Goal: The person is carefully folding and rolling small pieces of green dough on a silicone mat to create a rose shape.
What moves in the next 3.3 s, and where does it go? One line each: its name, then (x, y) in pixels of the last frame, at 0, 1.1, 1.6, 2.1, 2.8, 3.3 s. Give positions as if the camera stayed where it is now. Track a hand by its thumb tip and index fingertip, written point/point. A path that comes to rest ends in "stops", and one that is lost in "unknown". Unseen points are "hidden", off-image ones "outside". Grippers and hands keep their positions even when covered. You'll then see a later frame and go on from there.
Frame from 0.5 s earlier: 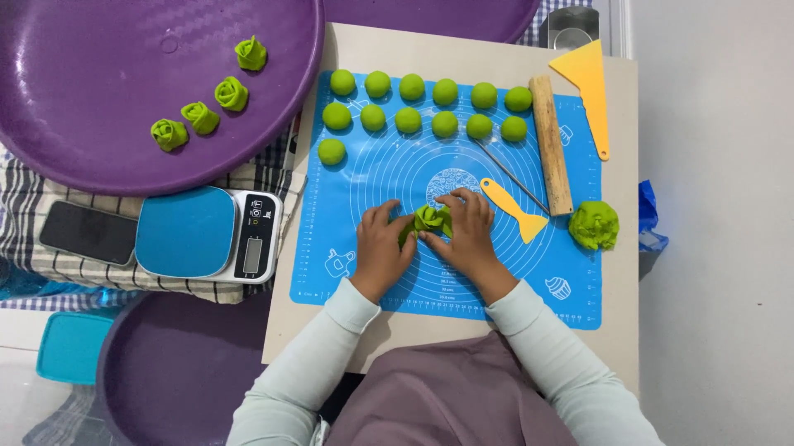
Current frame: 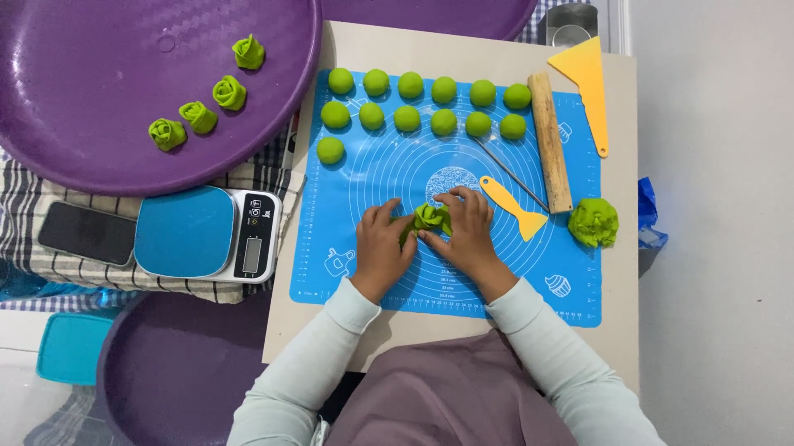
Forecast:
left hand: (409, 233)/(412, 219) (418, 248)/(417, 231) (421, 248)/(418, 233) (426, 253)/(421, 236) (413, 238)/(411, 232) (410, 231)/(407, 206)
right hand: (421, 232)/(435, 201) (424, 231)/(435, 200) (428, 233)/(436, 200) (433, 230)/(441, 201) (439, 226)/(449, 202) (507, 195)/(514, 183)

